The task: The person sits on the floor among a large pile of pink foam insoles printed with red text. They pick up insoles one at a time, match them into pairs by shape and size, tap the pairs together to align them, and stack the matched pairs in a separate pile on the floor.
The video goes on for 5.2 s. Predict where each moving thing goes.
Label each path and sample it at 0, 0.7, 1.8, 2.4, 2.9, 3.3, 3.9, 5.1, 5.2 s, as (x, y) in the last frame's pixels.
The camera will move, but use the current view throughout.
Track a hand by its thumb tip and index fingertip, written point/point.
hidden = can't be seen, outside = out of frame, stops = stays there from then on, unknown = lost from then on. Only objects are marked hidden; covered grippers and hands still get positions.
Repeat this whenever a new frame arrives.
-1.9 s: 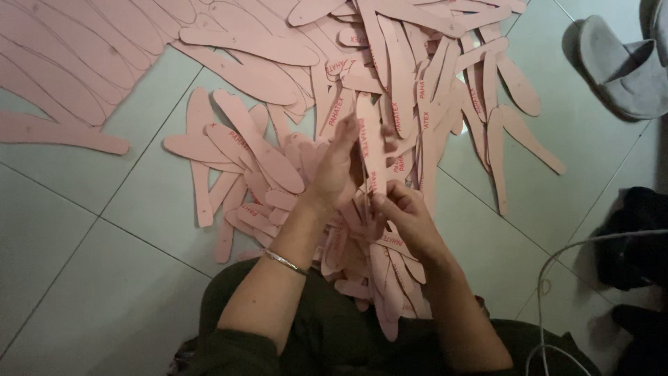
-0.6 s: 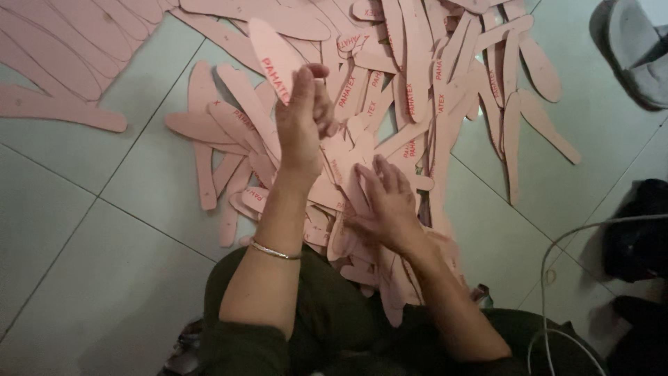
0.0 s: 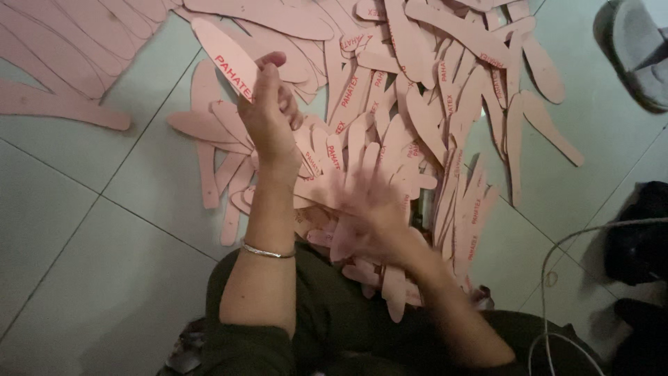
stack of pink insoles with red text: (259, 101) (272, 105) (285, 104) (370, 141) (360, 119) (334, 114) (233, 99) (134, 114) (158, 119)
pink foam insole: hidden hidden hidden hidden hidden hidden (333, 178) (311, 177) (311, 177)
left hand: (270, 66)/(282, 63) (284, 69)/(297, 65) (301, 77)/(310, 71) (390, 142)/(378, 139) (385, 123)/(381, 120) (364, 105)/(360, 105) (254, 66)/(250, 57) (155, 73)/(155, 60) (167, 98)/(206, 77)
right hand: (354, 232)/(355, 214) (341, 241)/(320, 203) (340, 239)/(326, 201) (391, 175)/(408, 155) (404, 173)/(406, 163) (397, 178)/(392, 180) (323, 248)/(313, 195) (340, 218)/(355, 162) (336, 222)/(345, 166)

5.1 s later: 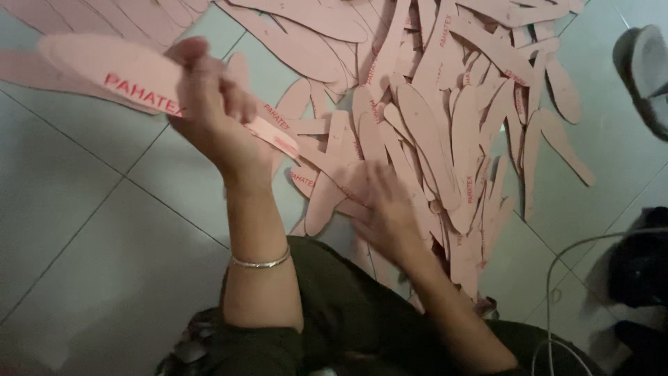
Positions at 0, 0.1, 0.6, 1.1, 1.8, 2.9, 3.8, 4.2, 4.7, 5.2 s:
stack of pink insoles with red text: (177, 96) (209, 102) (357, 303) (212, 115) (251, 98) (410, 161) (411, 145) (197, 92) (28, 202) (20, 220)
plain pink foam insole: (246, 123) (246, 123) (246, 123) (246, 123) (246, 123) (246, 123) (246, 123) (260, 121) (277, 118) (362, 105)
pink insole with red text: (297, 139) (297, 139) (297, 139) (297, 139) (297, 139) (297, 139) (297, 139) (282, 124) (264, 107) (371, 103)
pink foam insole: (330, 175) (330, 175) (330, 174) (330, 192) (360, 182) (414, 162) (413, 149) hidden hidden hidden
left hand: (203, 58)/(203, 46) (222, 81)/(258, 65) outside (205, 117)/(252, 112) (164, 75)/(249, 29) (388, 104)/(446, 112) (409, 103)/(441, 106) (186, 85)/(217, 56) outside outside
right hand: (355, 220)/(374, 165) (350, 223)/(366, 168) (327, 155)/(352, 144) (332, 149)/(328, 125) (373, 187)/(379, 175) (427, 169)/(435, 147) (419, 146)/(419, 132) (340, 153)/(351, 123) (309, 145)/(321, 135) (407, 141)/(430, 95)

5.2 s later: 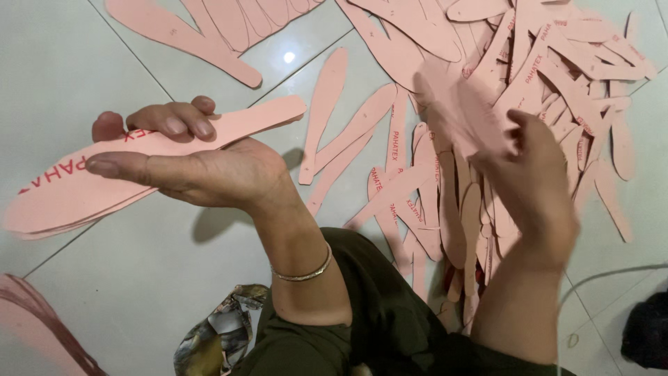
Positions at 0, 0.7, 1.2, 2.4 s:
stack of pink insoles with red text: (155, 159) (172, 145) hidden (466, 117)
plain pink foam insole: (323, 112) (323, 112) (460, 114) (539, 164)
left hand: (78, 166)/(118, 112) (101, 148)/(140, 95) (354, 373)/(412, 369) (477, 81)/(495, 104)
right hand: (484, 163)/(515, 124) (351, 174)/(352, 153) (459, 149)/(465, 133) (510, 176)/(525, 169)

